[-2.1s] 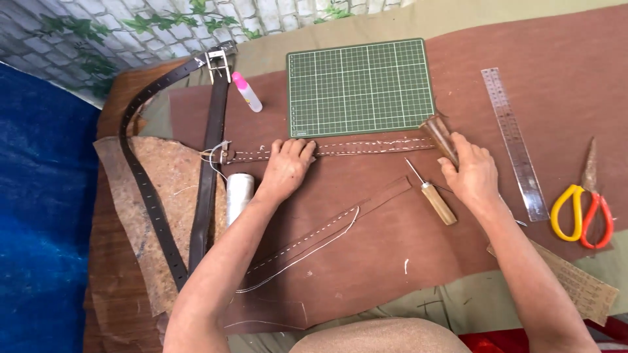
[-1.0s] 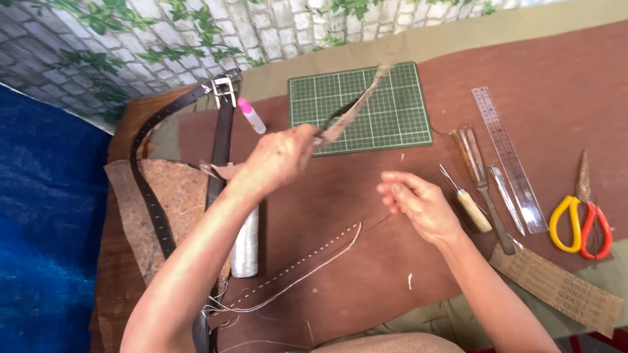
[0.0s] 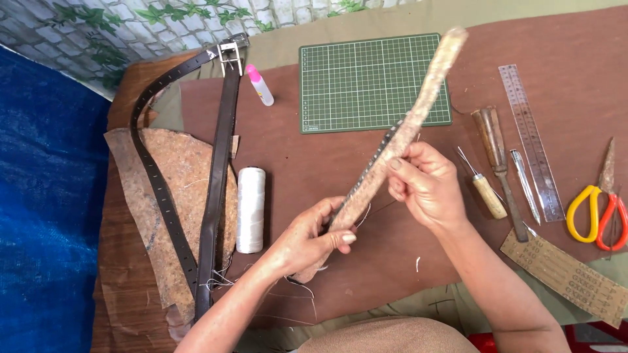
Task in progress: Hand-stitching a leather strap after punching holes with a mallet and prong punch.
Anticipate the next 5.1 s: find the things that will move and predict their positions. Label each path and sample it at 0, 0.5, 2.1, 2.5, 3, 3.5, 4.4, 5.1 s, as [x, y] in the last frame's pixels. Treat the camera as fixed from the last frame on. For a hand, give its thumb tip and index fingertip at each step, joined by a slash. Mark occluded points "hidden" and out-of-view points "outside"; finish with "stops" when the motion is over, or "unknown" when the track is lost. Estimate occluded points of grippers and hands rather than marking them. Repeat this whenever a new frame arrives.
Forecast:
stitched leather strap with tan backing: [378, 172] [359, 160] [360, 157] [349, 163] [342, 170] [340, 171] [353, 163] [352, 167]
sheet of sandpaper: [569, 277] [569, 277] [586, 286] [440, 247] [458, 258] [458, 258] [450, 245] [386, 166]
left hand: [353, 235]/[354, 204] [333, 200]/[326, 181] [325, 238]/[310, 211] [300, 240]/[297, 232] [276, 269]/[274, 263] [266, 267]/[262, 259] [304, 239]/[306, 228] [303, 241]/[313, 229]
right hand: [392, 161]/[398, 158] [424, 160]/[433, 143] [578, 254]/[575, 248] [436, 228]/[437, 217] [323, 226]/[324, 222] [477, 209]/[478, 206] [432, 260]/[437, 226] [353, 178]/[350, 169]

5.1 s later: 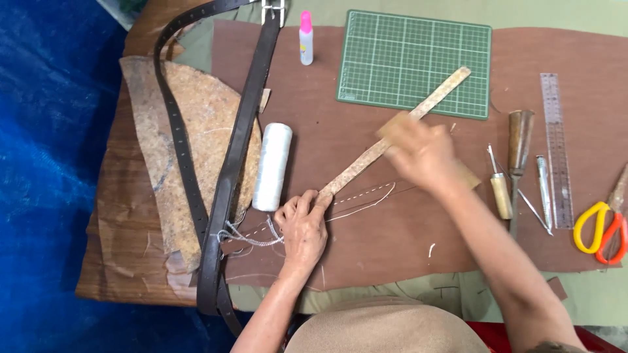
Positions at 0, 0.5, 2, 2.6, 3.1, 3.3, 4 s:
sheet of sandpaper: [422, 147] [393, 186] [395, 191] [441, 144] [442, 148] [491, 113] [471, 120]
right hand: [382, 155]/[381, 146] [363, 186]/[360, 171] [366, 185]/[352, 177] [402, 144]/[400, 130] [419, 136]/[412, 124] [455, 105]/[445, 93] [442, 111]/[435, 95]

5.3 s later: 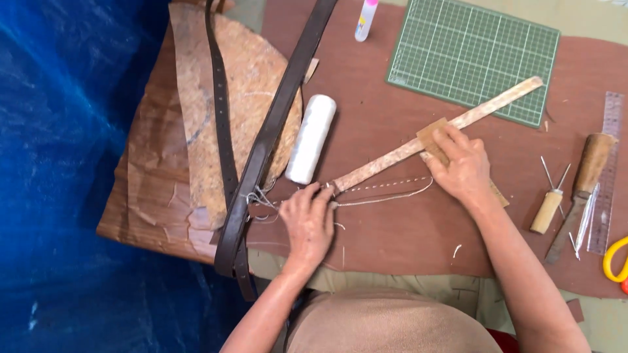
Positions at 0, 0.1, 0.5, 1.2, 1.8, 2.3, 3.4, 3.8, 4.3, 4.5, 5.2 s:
stitched leather strap with tan backing: [420, 143] [417, 145] [424, 143] [430, 144] [427, 143] [427, 141] [423, 145] [430, 141] [435, 141] [437, 147] [454, 157]
sheet of sandpaper: [453, 157] [449, 160] [387, 196] [379, 205] [427, 181] [422, 183] [470, 166] [500, 172] [561, 213] [581, 222] [581, 222]
left hand: [331, 203]/[332, 191] [325, 205]/[325, 194] [327, 204]/[327, 196] [326, 203]/[327, 196] [325, 203]/[326, 196] [324, 203]/[327, 197] [324, 203]/[327, 197] [324, 202]/[326, 198] [337, 201]/[324, 183] [334, 208]/[331, 201] [364, 237]/[372, 227]
right hand: [427, 156]/[432, 135] [423, 157]/[429, 136] [359, 203]/[355, 182] [355, 201]/[355, 187] [393, 180]/[397, 162] [379, 182]/[380, 170] [420, 156]/[426, 145] [454, 155]/[465, 142] [520, 205]/[540, 193] [517, 212]/[525, 200] [485, 217]/[486, 207]

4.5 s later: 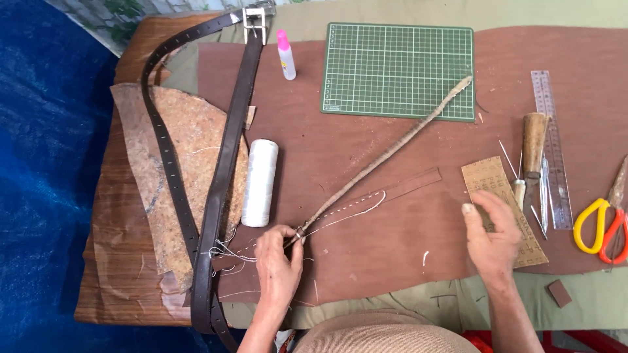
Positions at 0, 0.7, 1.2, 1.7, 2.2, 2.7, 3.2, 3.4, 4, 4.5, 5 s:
stitched leather strap with tan backing: [381, 161] [392, 169] [387, 162] [413, 174] [540, 187] [455, 156] [433, 165] [425, 174] [459, 207] [461, 213] [457, 207]
left hand: [297, 241]/[292, 235] [325, 267]/[330, 255] [321, 245]/[317, 221] [387, 262]/[370, 199] [452, 242]/[441, 199] [388, 221]/[377, 197] [371, 237]/[353, 202] [349, 243]/[342, 220] [343, 294]/[333, 260] [393, 199]/[388, 196] [415, 180]/[411, 182]
right hand: [468, 207]/[472, 194] [443, 217]/[442, 207] [426, 220]/[431, 204] [431, 208]/[421, 193] outside [558, 69]/[553, 71] [515, 77]/[519, 71] [505, 79]/[509, 74] [588, 107]/[579, 100] [527, 172]/[518, 151] [540, 162]/[535, 146]

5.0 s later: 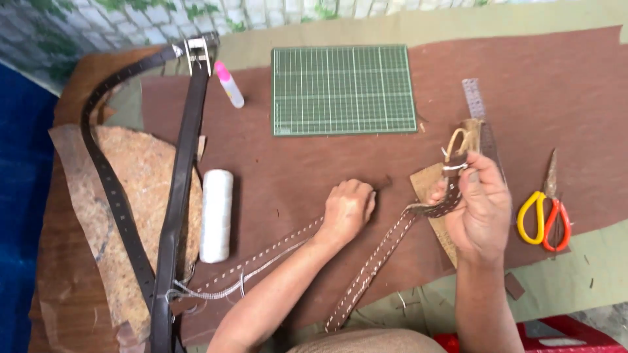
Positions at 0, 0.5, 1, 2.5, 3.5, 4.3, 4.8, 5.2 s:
stitched leather strap with tan backing: [404, 220] [329, 230] [283, 234] [315, 235] [346, 259] [350, 277] [366, 268] [373, 250]
thin brown leather strip with loose white thread: [294, 238] [230, 298] [221, 298] [270, 278] [280, 301] [306, 282] [325, 279] [324, 280]
left hand: [370, 194]/[367, 197] [343, 213]/[340, 208] [338, 223]/[334, 210] [317, 259]/[319, 263] [347, 320]/[334, 259] [343, 258]/[339, 262] [362, 257]/[366, 227] [391, 274]/[366, 227]
right hand: [468, 171]/[463, 157] [390, 182]/[374, 162] [382, 196]/[376, 177] [424, 202]/[410, 201] [442, 204]/[427, 214] [450, 188]/[434, 213] [437, 184]/[421, 207] [433, 184]/[412, 208]

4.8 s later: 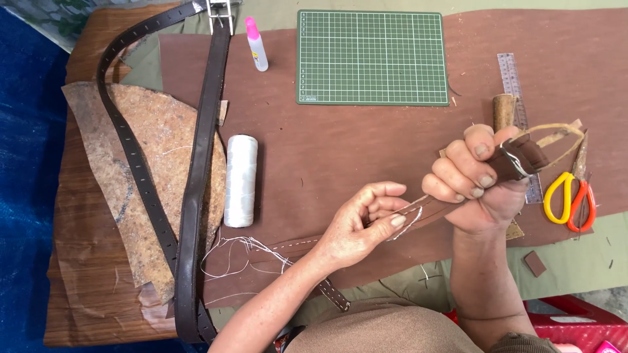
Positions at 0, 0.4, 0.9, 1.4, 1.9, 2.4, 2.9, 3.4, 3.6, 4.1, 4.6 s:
stitched leather strap with tan backing: [417, 224] [419, 208] [418, 208] [425, 213] [422, 213] [419, 210] [414, 211] [421, 222] [421, 221] [413, 214] [411, 222]
thin brown leather strip with loose white thread: [397, 221] [400, 221] [398, 219] [401, 224] [396, 223] [391, 219] [387, 220] [385, 230] [383, 232] [392, 226] [378, 229]
left hand: [398, 219]/[402, 190] [431, 237]/[408, 187] [421, 230]/[413, 191] [434, 244]/[415, 191] [425, 229]/[416, 198] [422, 226]/[407, 196] [418, 226]/[401, 200] [413, 230]/[412, 220] [411, 231]/[408, 227] [404, 223]/[400, 220] [404, 225]/[402, 209]
right hand: [506, 135]/[487, 158] [500, 135]/[477, 159] [495, 141]/[478, 165] [510, 140]/[483, 165] [512, 142]/[481, 168] [506, 143]/[472, 165] [489, 147]/[465, 173] [515, 145]/[483, 184] [520, 151]/[481, 194] [519, 158]/[463, 193] [521, 163]/[469, 206]

